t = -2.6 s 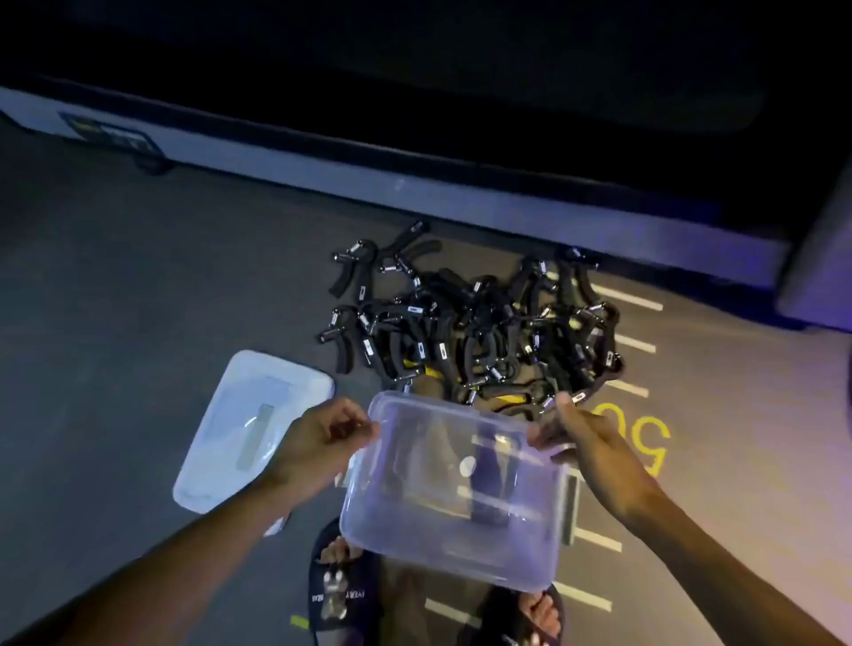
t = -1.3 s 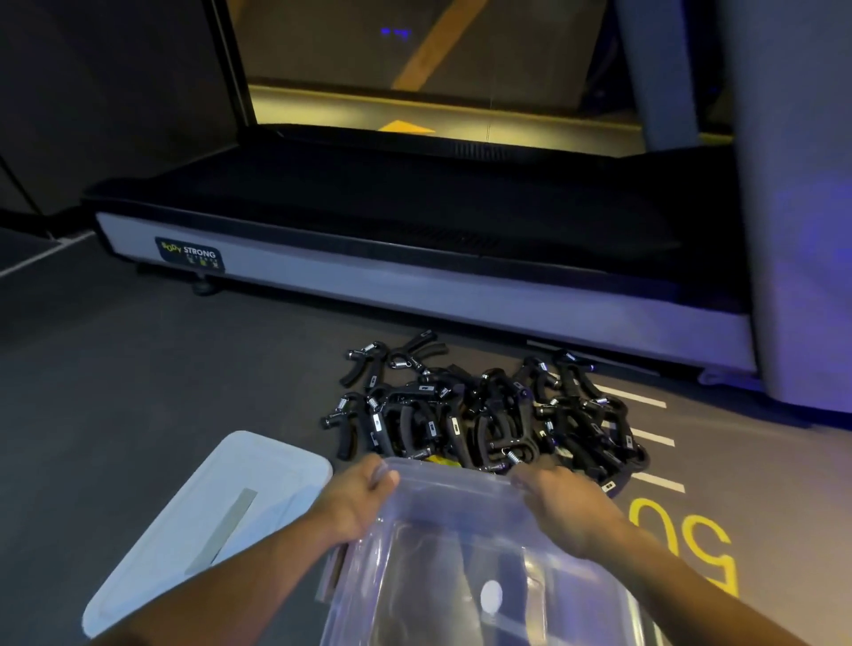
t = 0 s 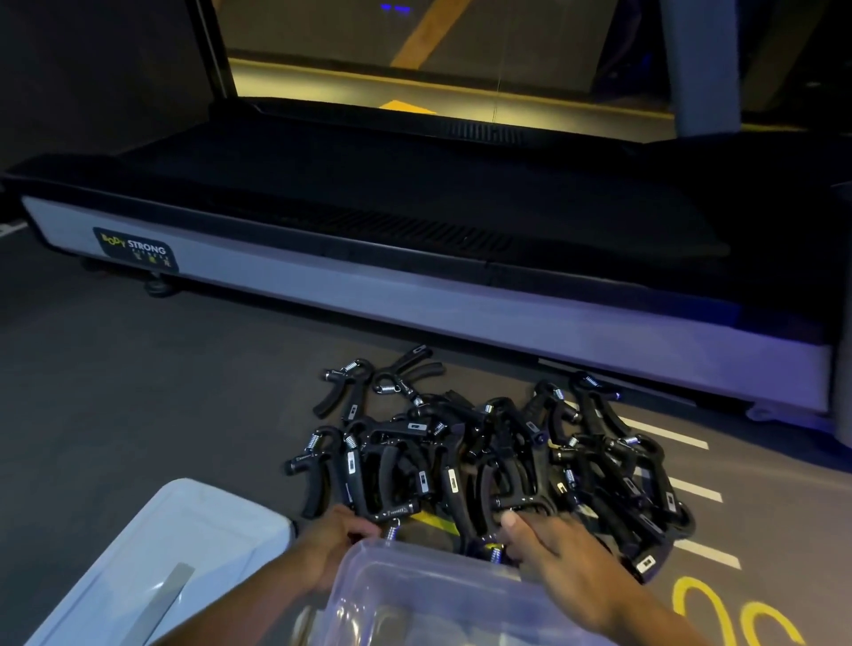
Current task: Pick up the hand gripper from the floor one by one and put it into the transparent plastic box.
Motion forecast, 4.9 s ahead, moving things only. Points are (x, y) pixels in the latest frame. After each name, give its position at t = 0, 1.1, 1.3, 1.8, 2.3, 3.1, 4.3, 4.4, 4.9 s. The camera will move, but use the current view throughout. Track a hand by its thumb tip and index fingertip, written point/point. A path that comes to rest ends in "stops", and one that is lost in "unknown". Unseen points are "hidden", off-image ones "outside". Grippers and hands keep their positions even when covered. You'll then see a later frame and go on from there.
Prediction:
black hand gripper: (390, 493) (467, 510) (499, 570) outside outside outside outside stops
black hand gripper: (513, 486) (513, 486) (513, 486) (513, 486) (513, 486) (513, 486) (513, 486) (498, 491) (485, 490)
left hand: (412, 527)/(415, 511) (423, 571)/(444, 524) (452, 603)/(462, 566) outside/(433, 635) (389, 556)/(403, 533) (404, 540)/(412, 548) (412, 555)/(417, 551) stops
right hand: (507, 508)/(506, 541) (521, 485)/(495, 443) (517, 484)/(505, 468) (486, 565)/(500, 573) outside outside/(424, 630) (492, 496)/(479, 497) (501, 495)/(486, 494) (443, 507)/(474, 481)

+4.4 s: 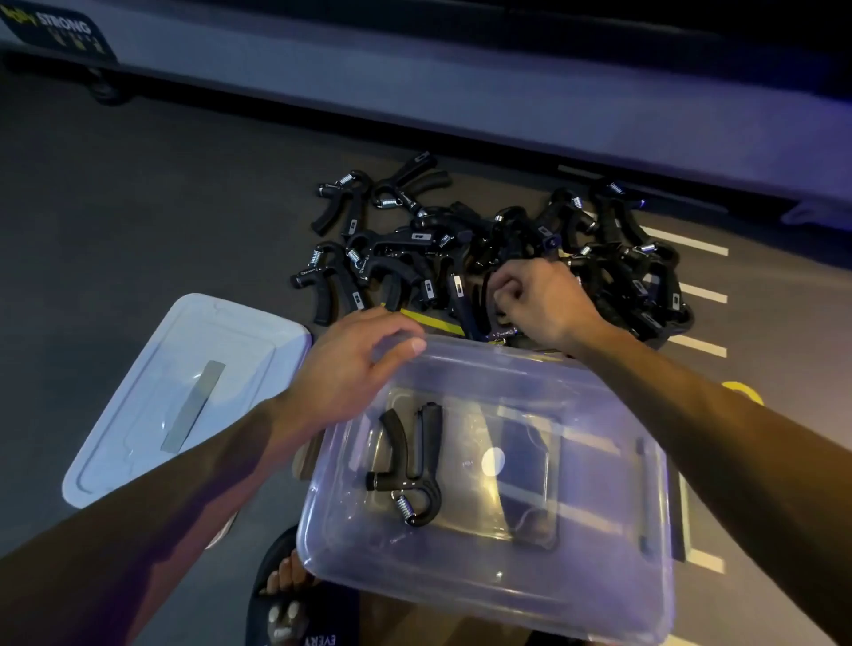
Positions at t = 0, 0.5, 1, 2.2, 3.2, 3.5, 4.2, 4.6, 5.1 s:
black hand gripper: (503, 296) (490, 296) (497, 259) (411, 486) (406, 484) stops
left hand: (417, 336)/(422, 336) (416, 335)/(421, 337) (424, 349)/(426, 348) (416, 359)/(420, 355) stops
right hand: (507, 291)/(491, 292) (448, 310)/(480, 289) (498, 225)/(487, 242) (440, 459)/(434, 456) (413, 473)/(441, 468) (414, 472)/(444, 465) (416, 405)/(425, 423) (534, 290)/(539, 286) (522, 301)/(553, 293)

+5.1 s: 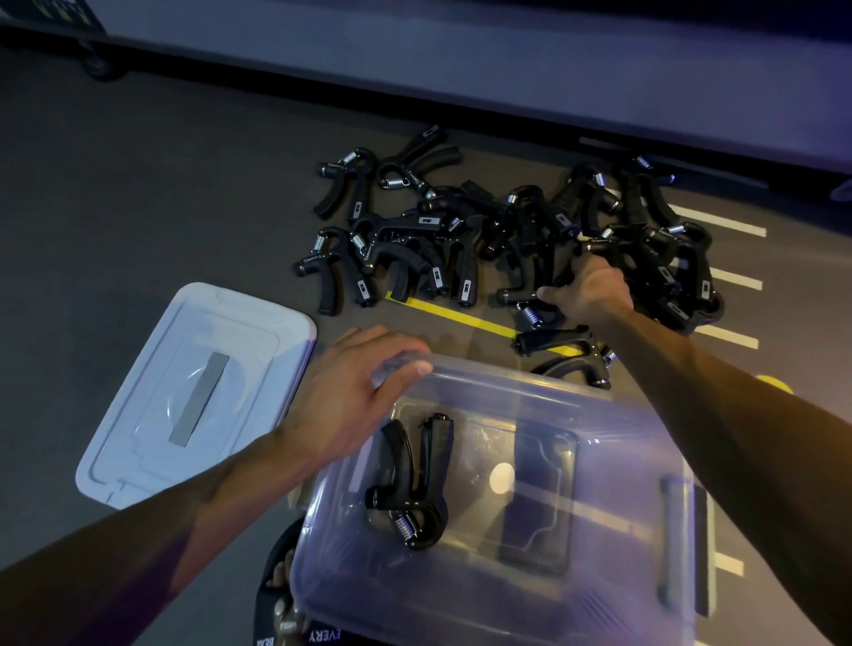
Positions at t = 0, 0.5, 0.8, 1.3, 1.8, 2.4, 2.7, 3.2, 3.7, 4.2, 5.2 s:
black hand gripper: (537, 286) (546, 278) (523, 339) (432, 486) (410, 488) (407, 494) (408, 490) (408, 490) (408, 490) (408, 490) hidden
black hand gripper: (567, 356) (567, 356) (567, 356) (567, 356) (567, 356) (567, 356) (565, 353) (561, 350) (544, 289) (452, 530) (407, 493)
right hand: (537, 290)/(570, 280) (560, 278)/(565, 284) (553, 359)/(551, 346) (455, 492)/(460, 476) (427, 499)/(443, 504) (430, 480)/(460, 491) (503, 335)/(503, 346) (547, 353)/(537, 325) (553, 280)/(566, 261) (470, 497)/(471, 495) (415, 465)/(450, 473)

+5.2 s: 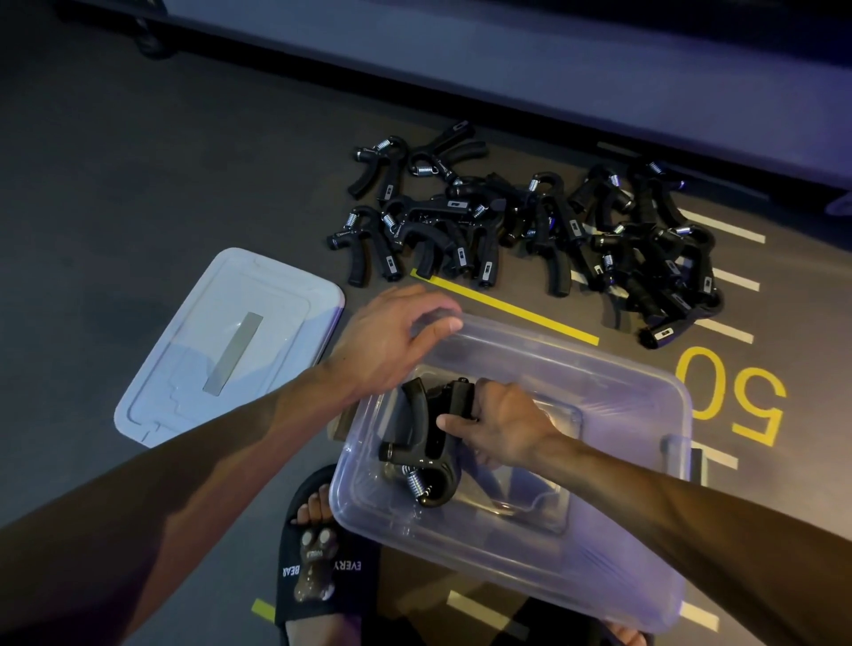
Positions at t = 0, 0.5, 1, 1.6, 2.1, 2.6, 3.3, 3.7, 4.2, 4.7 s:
black hand gripper: (550, 216) (550, 216) (550, 216) (550, 216) (550, 216) (551, 213) (532, 201) (523, 268) (444, 439) (426, 443)
right hand: (438, 417)/(468, 428) (430, 426)/(474, 433) (432, 438)/(471, 434) (425, 438)/(449, 401) (464, 382)/(492, 411) (557, 242)/(558, 220) (554, 206)/(556, 186) (544, 239)/(550, 235) (459, 396)/(469, 404) (439, 409)/(475, 394)

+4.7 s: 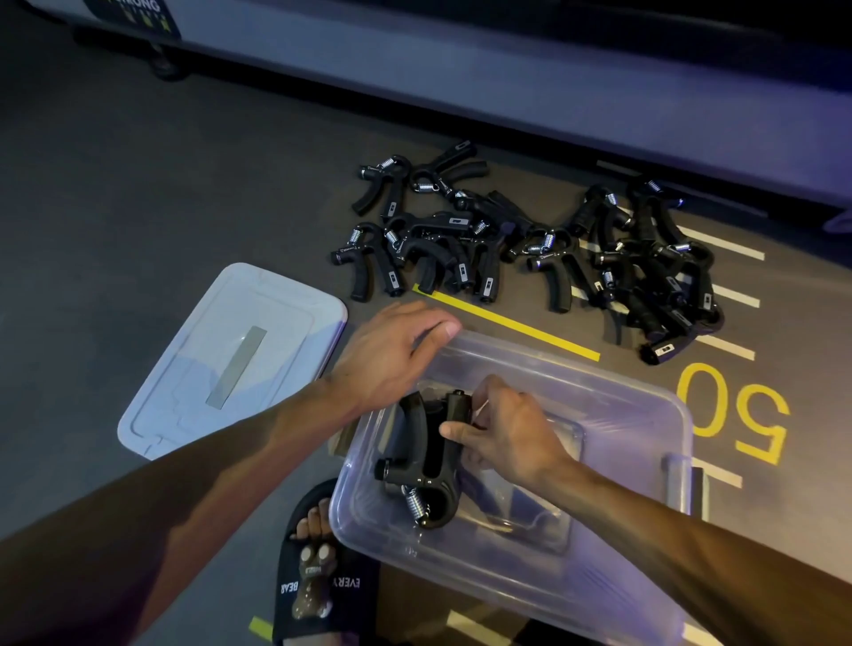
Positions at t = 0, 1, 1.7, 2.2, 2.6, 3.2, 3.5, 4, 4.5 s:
black hand gripper: (433, 233) (433, 233) (433, 233) (433, 233) (435, 246) (526, 272) (470, 453) (434, 462) (422, 464)
left hand: (448, 320)/(457, 328) (453, 331)/(474, 320) (454, 331)/(470, 322) (452, 330)/(467, 321) (452, 331)/(467, 319) (453, 334)/(466, 326) (456, 333)/(473, 320) stops
right hand: (439, 425)/(474, 410) (434, 437)/(462, 423) (485, 285)/(483, 296) (447, 273)/(424, 257) (453, 266)/(434, 259) (563, 215)/(558, 207) (476, 385)/(469, 386) (422, 420)/(426, 424) (434, 427)/(407, 382)

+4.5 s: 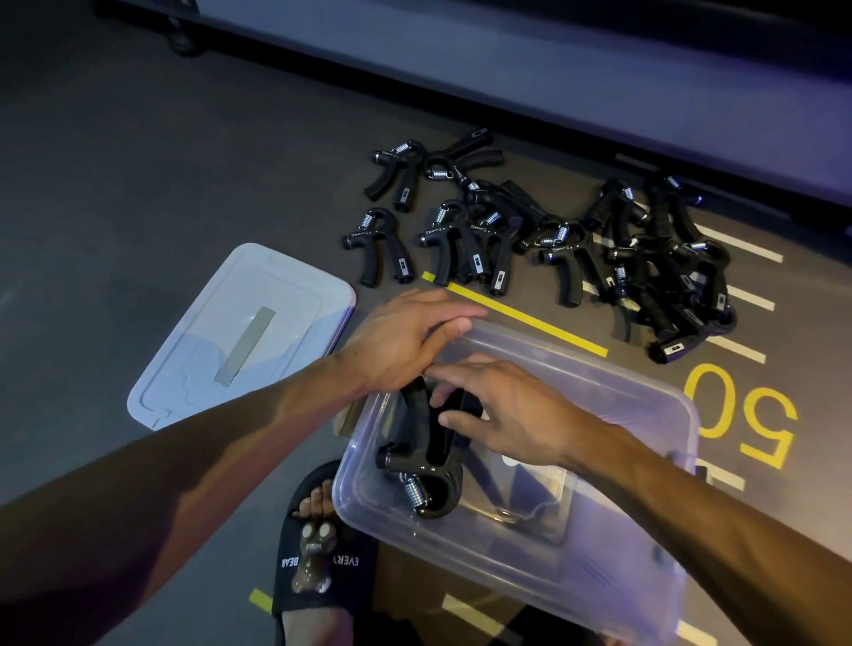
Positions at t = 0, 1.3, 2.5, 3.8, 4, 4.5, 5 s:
black hand gripper: (378, 244) (378, 244) (378, 244) (435, 166) (489, 273) (471, 385) (431, 454)
left hand: (463, 315)/(485, 304) (464, 314)/(482, 305) (424, 284)/(441, 294) (422, 101)/(421, 98) (508, 170)/(499, 182) (513, 288)/(497, 295) (454, 318)/(461, 315)
right hand: (439, 413)/(415, 367) (435, 434)/(479, 454) (493, 303)/(501, 317) (518, 297)/(516, 282) (538, 276)/(548, 250) (491, 359)/(506, 363) (460, 425)/(469, 448)

